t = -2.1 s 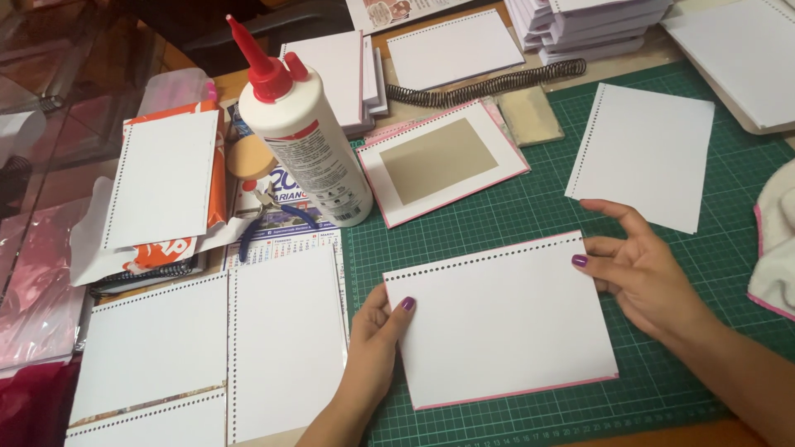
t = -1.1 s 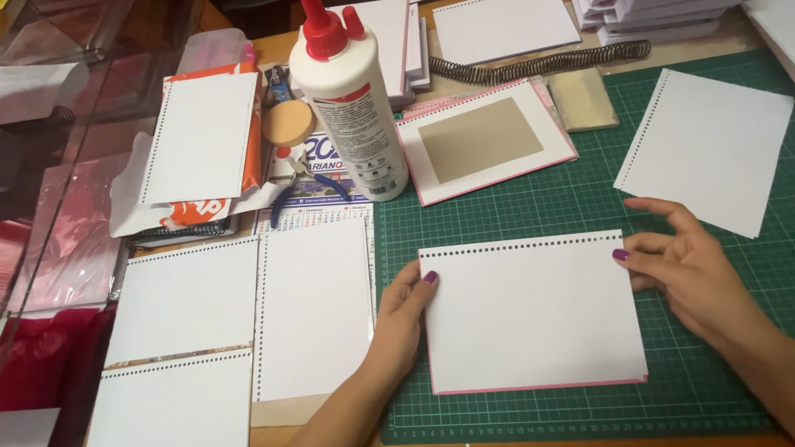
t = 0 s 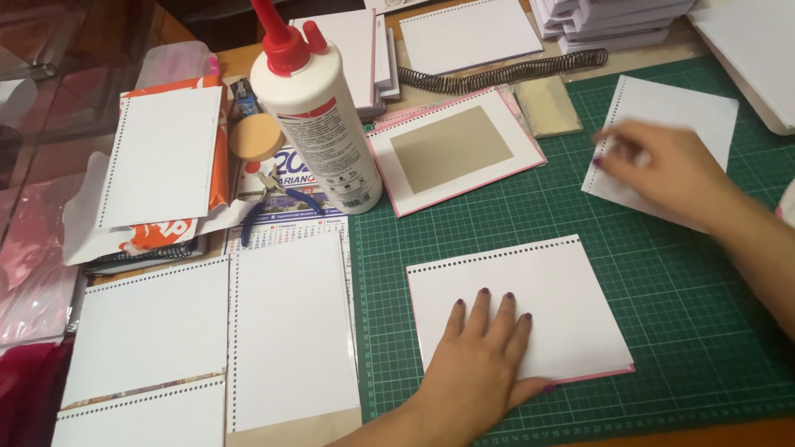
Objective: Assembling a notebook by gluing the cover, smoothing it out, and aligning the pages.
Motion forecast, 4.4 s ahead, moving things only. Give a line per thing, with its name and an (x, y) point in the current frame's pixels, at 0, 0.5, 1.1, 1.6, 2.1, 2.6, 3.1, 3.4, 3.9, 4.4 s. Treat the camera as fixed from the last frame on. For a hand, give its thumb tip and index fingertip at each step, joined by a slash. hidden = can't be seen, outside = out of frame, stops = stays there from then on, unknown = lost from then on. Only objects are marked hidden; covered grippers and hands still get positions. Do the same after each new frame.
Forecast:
beige rectangular smoothing pad: (547, 107) (551, 92) (456, 258) (423, 236) (416, 236) (527, 226) (548, 222) (536, 240) (513, 223) (456, 230)
left hand: (549, 385)/(526, 316) (549, 375)/(522, 314) (552, 372)/(525, 313) (548, 370)/(524, 312) (544, 367)/(524, 313) (541, 368)/(523, 316) (539, 368)/(523, 317) (536, 367)/(520, 315) stops
right hand: (598, 162)/(593, 147) (534, 111)/(566, 49) (463, 267)/(449, 251) (423, 248)/(403, 219) (410, 248)/(400, 223) (527, 240)/(511, 210) (546, 233)/(529, 207) (533, 252)/(523, 231) (508, 236)/(494, 206) (452, 240)/(439, 211)

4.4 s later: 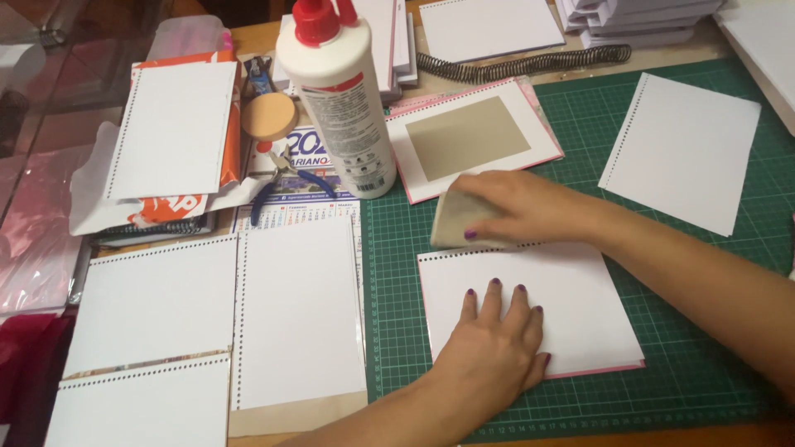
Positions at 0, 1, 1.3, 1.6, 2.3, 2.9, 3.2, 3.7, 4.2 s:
beige rectangular smoothing pad: (473, 221) (586, 196) (495, 259) (475, 282) (448, 264) (450, 263) (450, 272) (453, 289) (449, 321)
left hand: (546, 358)/(533, 305) (504, 313)/(490, 284) (463, 325)/(442, 255) (461, 327)/(439, 255) (440, 330)/(417, 257) (388, 278)/(427, 247) (417, 242)/(451, 238) (503, 244)/(537, 224) (505, 247)/(536, 232)
right hand: (468, 231)/(456, 201) (582, 211)/(576, 178) (503, 270)/(483, 259) (481, 291)/(463, 279) (458, 273)/(445, 269) (464, 272)/(451, 266) (459, 274)/(447, 272) (457, 297)/(440, 278) (458, 329)/(450, 322)

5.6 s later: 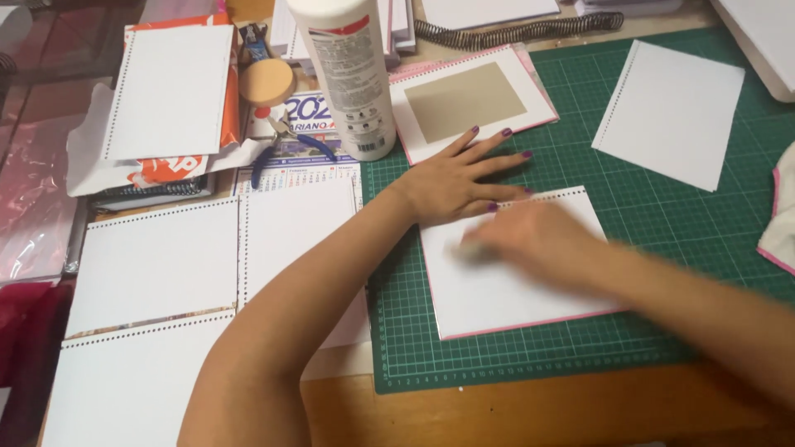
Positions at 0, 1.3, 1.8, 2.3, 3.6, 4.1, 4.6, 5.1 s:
beige rectangular smoothing pad: (482, 250) (538, 286) (574, 203) (563, 229) (532, 312) (539, 258) (551, 273) (602, 266)
left hand: (499, 209)/(521, 194) (497, 204)/(527, 195) (551, 199)/(575, 187) (553, 203)/(578, 192) (553, 203)/(582, 195) (521, 204)/(550, 163) (508, 224)/(529, 182) (510, 223)/(528, 182)
right hand: (482, 251)/(473, 247) (549, 292)/(540, 284) (589, 208)/(577, 199) (570, 231)/(558, 227) (544, 299)/(526, 310) (535, 275)/(520, 282) (545, 314)/(541, 322) (603, 288)/(586, 315)

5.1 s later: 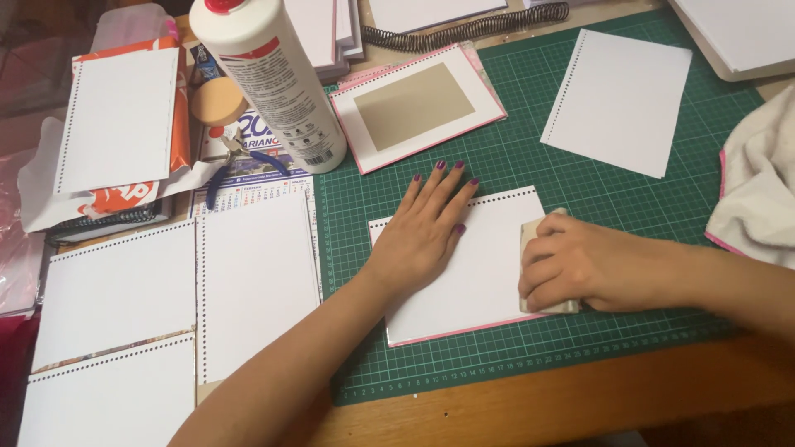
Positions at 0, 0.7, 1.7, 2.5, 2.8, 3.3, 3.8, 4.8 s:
beige rectangular smoothing pad: (547, 263) (597, 255) (615, 207) (588, 191) (679, 190) outside outside (500, 263)
white and pink cloth: (758, 184) (758, 184) (758, 184) (758, 184) (758, 184) outside outside (735, 159)
left hand: (461, 225)/(474, 183) (461, 224)/(472, 183) (450, 218)/(466, 178) (470, 233)/(469, 219) (513, 208)/(495, 252) outside (681, 150)/(687, 151) (639, 339)/(577, 264)
right hand: (549, 285)/(533, 314) (595, 275)/(574, 303) (614, 176)/(584, 155) (600, 191)/(566, 146) (694, 191)/(659, 140) outside outside (509, 293)/(475, 262)

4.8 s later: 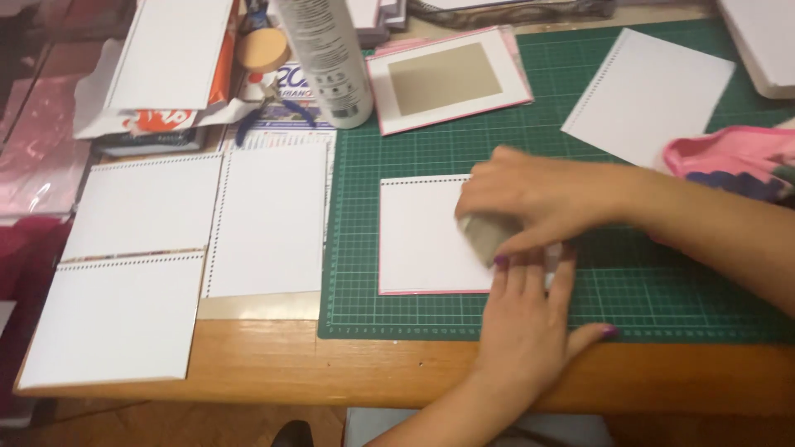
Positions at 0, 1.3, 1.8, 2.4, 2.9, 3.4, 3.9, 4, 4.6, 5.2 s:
beige rectangular smoothing pad: (489, 233) (371, 264) (365, 263) (382, 249) (413, 256) (360, 259) (394, 233) (365, 237) (402, 253) (399, 250)
left hand: (612, 328)/(565, 248) (587, 338)/(551, 242) (595, 336)/(554, 243) (590, 342)/(554, 246) (609, 348)/(558, 245) (588, 342)/(558, 250) (616, 345)/(575, 257) (586, 342)/(565, 252) (610, 346)/(568, 256) (602, 344)/(563, 253)
right hand: (493, 263)/(466, 229) (375, 277)/(391, 264) (369, 274)/(391, 263) (399, 272)/(411, 247) (426, 273)/(445, 255) (377, 283)/(393, 258) (421, 236)/(428, 232) (386, 237)/(390, 236) (428, 268)/(444, 251) (425, 263)/(436, 245)

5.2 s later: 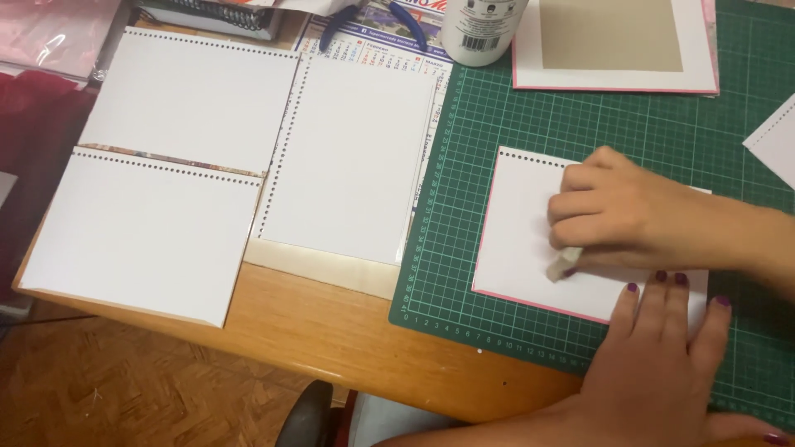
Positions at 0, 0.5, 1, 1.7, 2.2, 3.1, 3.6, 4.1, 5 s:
beige rectangular smoothing pad: (565, 260) (496, 210) (689, 115) outside outside outside outside stops
left hand: (770, 435)/(720, 300) (779, 444)/(721, 300) (690, 370)/(693, 364) outside outside outside outside outside outside
right hand: (557, 271)/(577, 251) (491, 221)/(496, 197) (696, 83)/(658, 64) outside outside outside outside outside outside

